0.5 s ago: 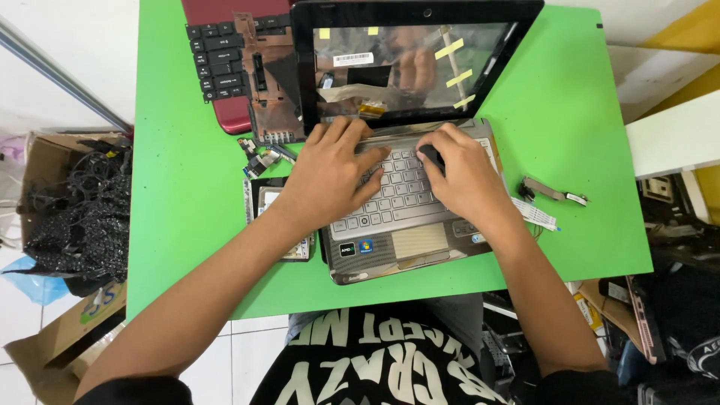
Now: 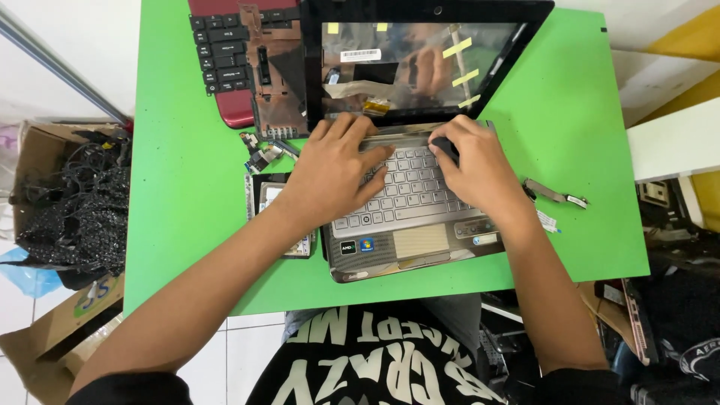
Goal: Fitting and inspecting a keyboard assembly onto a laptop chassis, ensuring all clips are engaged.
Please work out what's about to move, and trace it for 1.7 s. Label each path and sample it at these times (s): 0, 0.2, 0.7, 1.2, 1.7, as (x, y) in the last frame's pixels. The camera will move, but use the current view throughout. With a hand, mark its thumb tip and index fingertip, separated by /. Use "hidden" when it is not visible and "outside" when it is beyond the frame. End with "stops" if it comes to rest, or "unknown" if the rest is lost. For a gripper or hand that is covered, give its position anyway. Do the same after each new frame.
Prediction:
small black plastic tool: (446, 149) (448, 155) (461, 171) (543, 108) (569, 117)
left hand: (384, 169)/(382, 159) (384, 169)/(382, 159) (385, 168)/(384, 157) (404, 227)/(417, 179) (411, 267)/(446, 226)
right hand: (437, 148)/(430, 139) (437, 155)/(428, 146) (449, 172)/(441, 160) (529, 102)/(531, 82) (558, 106)/(565, 92)

